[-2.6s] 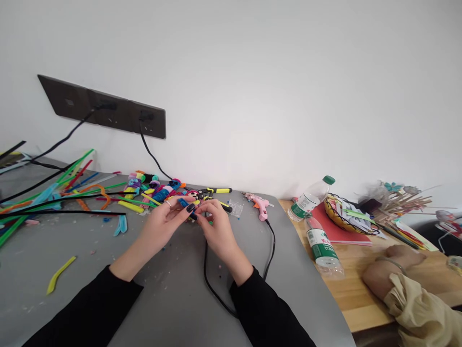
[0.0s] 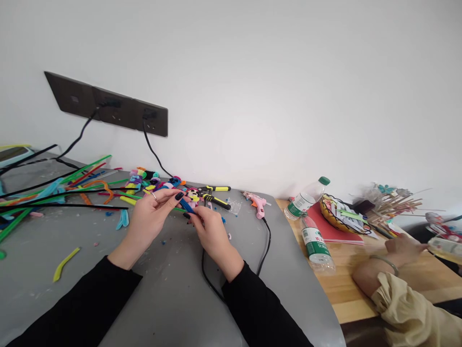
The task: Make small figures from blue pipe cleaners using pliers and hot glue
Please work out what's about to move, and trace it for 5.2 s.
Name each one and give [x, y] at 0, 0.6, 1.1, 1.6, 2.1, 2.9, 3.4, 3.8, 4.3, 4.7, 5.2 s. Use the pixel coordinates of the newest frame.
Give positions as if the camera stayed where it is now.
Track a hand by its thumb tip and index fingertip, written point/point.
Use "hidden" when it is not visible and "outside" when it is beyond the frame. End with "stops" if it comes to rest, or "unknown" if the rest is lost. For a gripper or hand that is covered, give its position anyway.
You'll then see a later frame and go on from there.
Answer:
blue pipe cleaner: [186, 205] [182, 209] [184, 208] [186, 210] [185, 209] [183, 210] [185, 208] [192, 208] [195, 208] [193, 210] [161, 248]
left hand: [185, 194]/[182, 193] [185, 194]/[181, 202] [184, 195]/[185, 200] [188, 197]/[187, 198] [187, 197]/[185, 202] [185, 194]/[186, 203] [189, 198]/[187, 199] [191, 205]/[194, 208] [190, 207]/[199, 204] [183, 205]/[193, 206] [144, 245]/[162, 243]
right hand: [189, 214]/[187, 219] [185, 218]/[188, 229] [182, 216]/[189, 233] [186, 216]/[181, 220] [189, 215]/[186, 231] [187, 218]/[181, 230] [186, 215]/[183, 212] [198, 207]/[193, 206] [197, 208]/[198, 207] [198, 212]/[196, 211] [177, 250]/[170, 251]

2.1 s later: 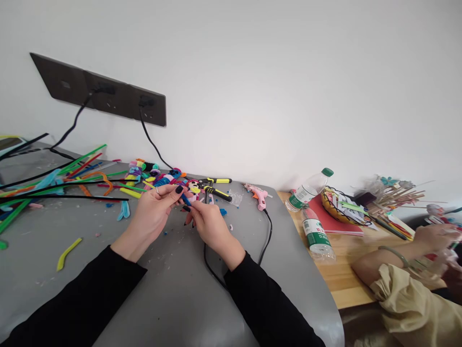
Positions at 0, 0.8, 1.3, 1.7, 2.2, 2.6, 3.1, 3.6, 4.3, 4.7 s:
blue pipe cleaner: [186, 200] [183, 202] [185, 199] [193, 199] [196, 199] [194, 202] [162, 239] [173, 273] [173, 269] [164, 271]
left hand: [188, 188]/[185, 193] [185, 185]/[187, 194] [190, 189]/[188, 190] [192, 196]/[195, 199] [191, 198]/[200, 196] [183, 196]/[194, 197] [145, 236]/[163, 233] [157, 278]/[176, 266] [164, 260]/[170, 259] [158, 256]/[152, 269]
right hand: [190, 207]/[187, 222] [188, 209]/[182, 222] [187, 207]/[184, 204] [199, 199]/[194, 198] [198, 199]/[198, 199] [200, 203]/[197, 203] [179, 241]/[172, 242] [176, 268]/[185, 265] [179, 268]/[183, 269] [184, 272]/[176, 280]

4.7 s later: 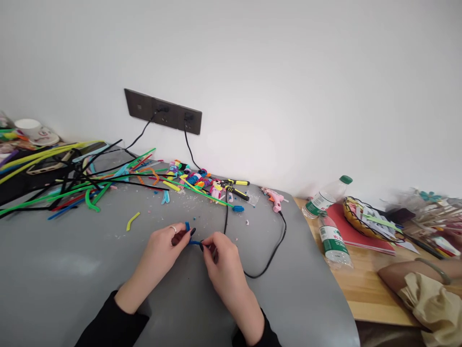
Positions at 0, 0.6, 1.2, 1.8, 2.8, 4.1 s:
blue pipe cleaner: [193, 242] [190, 238] [193, 237] stops
pink hot glue gun: [275, 198] [275, 198] [275, 198] [274, 195] [249, 194] [219, 219]
left hand: [190, 230]/[185, 240] [184, 225]/[182, 235] [183, 226]/[183, 234] [184, 226]/[186, 228] [184, 225]/[186, 226] [185, 228]/[188, 230]
right hand: [208, 246]/[203, 251] [212, 243]/[204, 249] [205, 247]/[194, 237] [272, 198]/[277, 199] [247, 204]/[256, 199] [227, 229]/[228, 225]

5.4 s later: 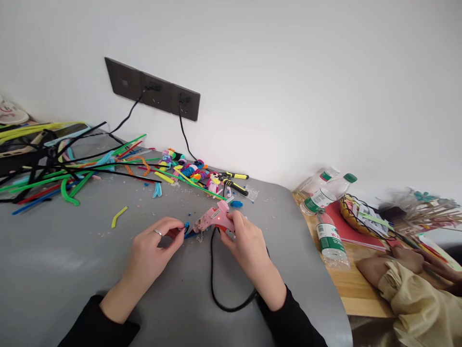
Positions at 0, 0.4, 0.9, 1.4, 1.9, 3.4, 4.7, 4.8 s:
pink hot glue gun: [217, 216] [217, 217] [219, 216] [223, 216] [224, 216] [233, 211] [275, 191] [275, 191]
right hand: [225, 228]/[226, 223] [226, 228]/[227, 222] [230, 228]/[229, 222] [233, 227]/[234, 224] [234, 225]/[235, 225] [241, 221]/[243, 221] [273, 197]/[279, 196] [274, 196]/[279, 195]

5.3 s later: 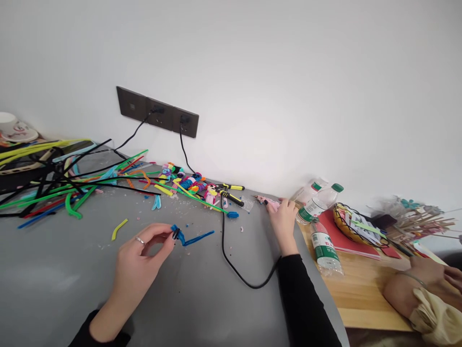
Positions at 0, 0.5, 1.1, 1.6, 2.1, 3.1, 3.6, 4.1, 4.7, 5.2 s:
blue pipe cleaner: [192, 240] [200, 247] [197, 246] [193, 245] [187, 235] [203, 248] [206, 240] [214, 245] [212, 243] [218, 262]
left hand: [171, 234]/[173, 233] [178, 240]/[178, 241] [175, 237]/[173, 236] [175, 237]/[168, 234] [168, 227]/[159, 226] [184, 231]/[176, 231] [187, 239]/[181, 238] [198, 244]/[186, 234] [186, 241]/[182, 240] [186, 253]/[185, 258]
right hand: [270, 205]/[277, 202] [213, 263]/[208, 250] [246, 305]/[235, 271] unknown

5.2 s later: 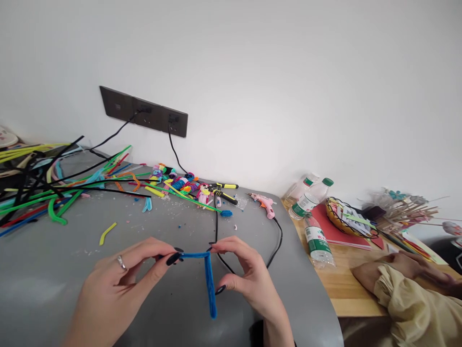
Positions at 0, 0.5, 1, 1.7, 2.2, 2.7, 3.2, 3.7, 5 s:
blue pipe cleaner: [207, 260] [213, 277] [212, 283] [205, 279] [201, 276] [183, 255] [178, 231] [199, 204] [207, 204]
left hand: [173, 253]/[173, 259] [178, 263]/[176, 267] [179, 267]/[186, 279] [185, 264]/[188, 276] [184, 260]/[186, 272] [163, 241]/[161, 246] [158, 224]/[161, 226] [191, 190]/[192, 197] [200, 189]/[201, 196]
right hand: [213, 279]/[210, 249] [208, 299]/[201, 267] [202, 313]/[200, 276] [195, 293]/[199, 274] [195, 284]/[197, 272] [247, 306]/[238, 256] [260, 236]/[248, 241] [233, 185]/[233, 197] [234, 193]/[229, 192]

